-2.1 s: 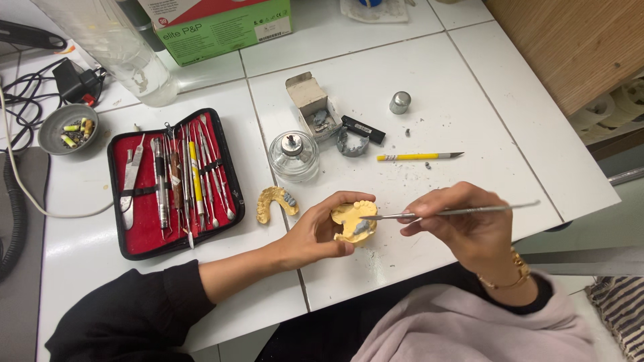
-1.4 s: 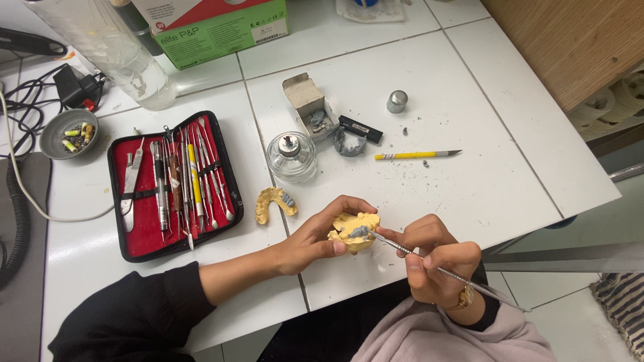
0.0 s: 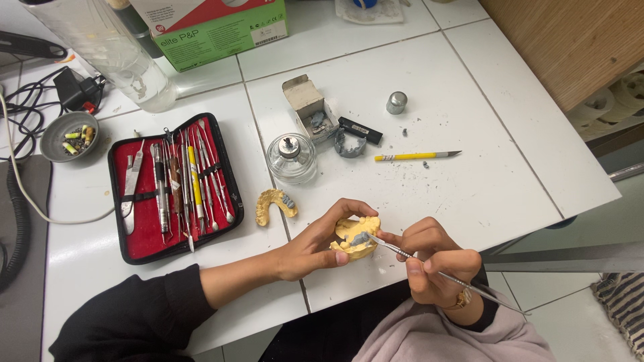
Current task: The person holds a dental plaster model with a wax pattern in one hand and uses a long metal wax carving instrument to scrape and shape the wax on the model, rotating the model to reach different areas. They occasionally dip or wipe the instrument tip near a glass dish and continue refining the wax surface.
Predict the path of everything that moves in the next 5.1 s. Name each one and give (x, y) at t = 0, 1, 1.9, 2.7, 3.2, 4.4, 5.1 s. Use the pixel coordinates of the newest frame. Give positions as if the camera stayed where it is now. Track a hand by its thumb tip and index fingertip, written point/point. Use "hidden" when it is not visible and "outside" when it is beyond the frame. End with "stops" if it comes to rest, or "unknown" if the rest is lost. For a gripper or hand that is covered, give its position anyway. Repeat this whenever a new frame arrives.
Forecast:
yellow dental plaster model with full palate and blue wax: (355, 236) (356, 238) (357, 238) (363, 241) (353, 229) (346, 212) (348, 212)
long metal wax carving instrument: (447, 276) (452, 281) (452, 267) (458, 217) (405, 157) (328, 145) (332, 142)
left hand: (347, 258)/(372, 213) (345, 268)/(373, 214) (346, 261)/(374, 217) (354, 279)/(378, 217) (366, 274)/(359, 206) (346, 229)/(352, 190) (344, 231)/(355, 189)
right hand: (413, 253)/(436, 256) (415, 258)/(437, 259) (419, 253)/(438, 250) (442, 212)/(460, 207) (395, 159)/(399, 146) (336, 152)/(328, 141) (340, 150)/(331, 141)

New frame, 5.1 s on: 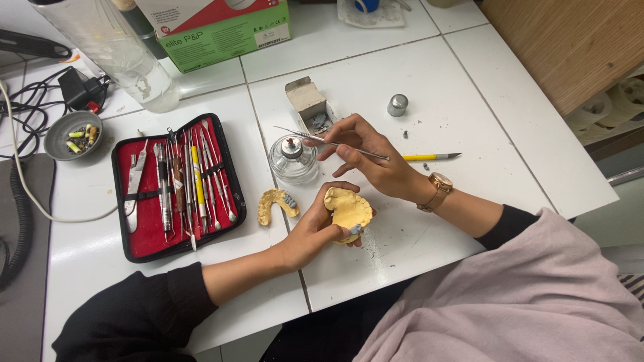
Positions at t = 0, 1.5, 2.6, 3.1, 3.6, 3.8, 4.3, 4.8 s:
long metal wax carving instrument: (333, 144) (347, 146) (339, 147) (353, 137) (474, 202) (468, 204) (457, 206) (447, 206)
left hand: (344, 232)/(355, 190) (346, 226)/(355, 190) (351, 218)/(357, 189) stops
right hand: (341, 152)/(333, 142) (351, 144)/(346, 142) (346, 148)/(340, 144) (358, 142)/(352, 133) (467, 201)/(480, 199) (465, 205)/(475, 204) (452, 204)/(461, 207) (443, 203)/(451, 209)

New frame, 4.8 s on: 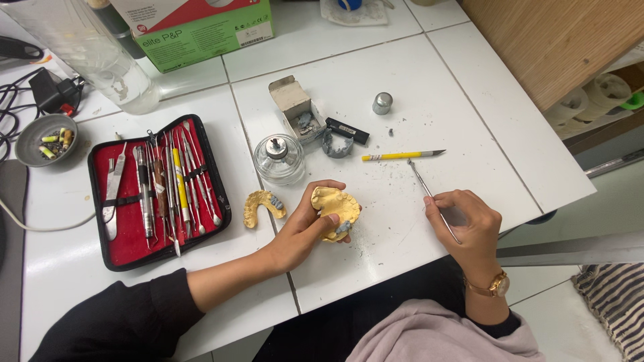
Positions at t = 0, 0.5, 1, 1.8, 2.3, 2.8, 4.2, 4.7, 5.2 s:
long metal wax carving instrument: (435, 202) (434, 211) (432, 211) (427, 213) (428, 215) (430, 217) (334, 152) (336, 150) (378, 159)
right hand: (430, 200)/(438, 205) (433, 209)/(441, 213) (429, 217)/(438, 213) (427, 218)/(434, 217) (426, 216)/(432, 218) (430, 215)/(439, 222) (334, 156)/(342, 150) (336, 152)/(344, 147) (391, 171)/(380, 156)

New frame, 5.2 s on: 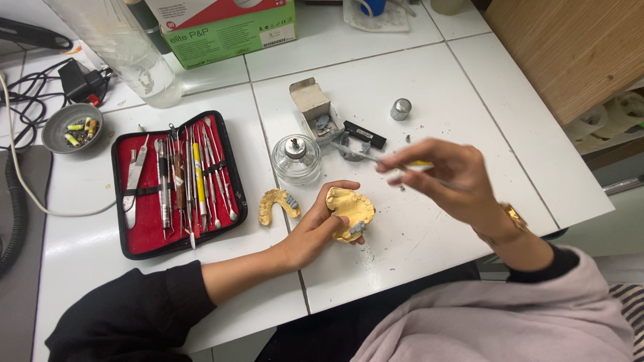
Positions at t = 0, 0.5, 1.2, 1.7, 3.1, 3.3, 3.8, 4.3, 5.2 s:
long metal wax carving instrument: (392, 164) (423, 218) (434, 241) stops
left hand: (345, 220)/(356, 187) (349, 224)/(360, 189) (349, 233)/(355, 178) (360, 239)/(359, 175) stops
right hand: (406, 177)/(395, 161) (430, 217)/(417, 217) (411, 232)/(427, 230) (408, 232)/(421, 230) (408, 235)/(422, 232) (408, 234)/(424, 232) (410, 233)/(423, 233) stops

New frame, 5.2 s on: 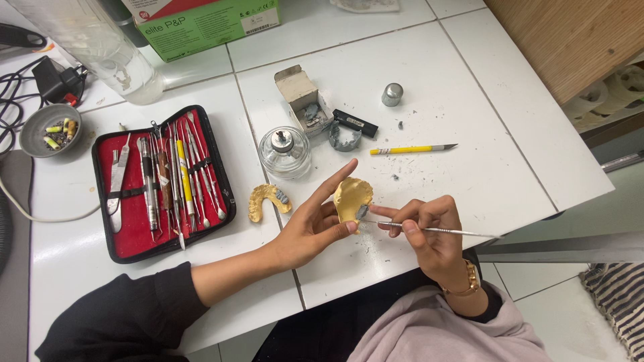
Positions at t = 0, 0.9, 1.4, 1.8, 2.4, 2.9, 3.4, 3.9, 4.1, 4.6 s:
long metal wax carving instrument: (430, 228) (346, 145) (340, 147) (342, 149) (338, 149) (453, 202) (424, 219) stops
left hand: (357, 230)/(353, 162) (356, 220)/(353, 166) (352, 220)/(348, 170) stops
right hand: (409, 220)/(421, 220) (342, 150)/(335, 143) (340, 152)/(330, 145) (336, 153)/(344, 141) (332, 153)/(338, 141) (446, 200)/(460, 198) (421, 219)/(431, 224) stops

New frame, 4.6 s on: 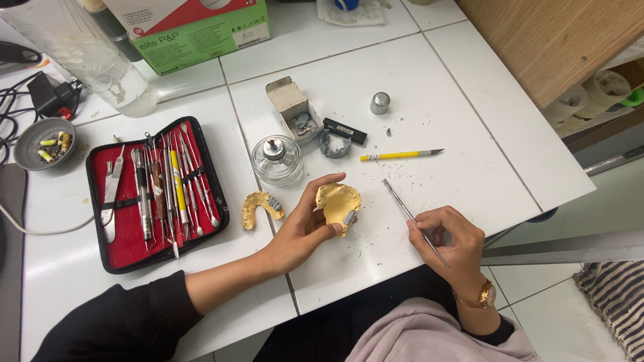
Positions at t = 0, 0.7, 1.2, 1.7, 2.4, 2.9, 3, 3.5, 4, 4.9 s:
yellow dental plaster model with full palate and blue wax: (338, 206) (341, 206) (344, 206) (349, 212) stops
long metal wax carving instrument: (417, 223) (381, 201) (372, 184) (423, 229) (418, 233) (419, 236) stops
left hand: (342, 230)/(342, 178) (342, 229)/(341, 177) (345, 230)/(346, 178) (351, 243)/(351, 176) stops
right hand: (412, 224)/(422, 228) (376, 208)/(389, 206) (370, 190)/(364, 174) (421, 230)/(412, 224) (411, 233)/(401, 228) (409, 237)/(399, 232) stops

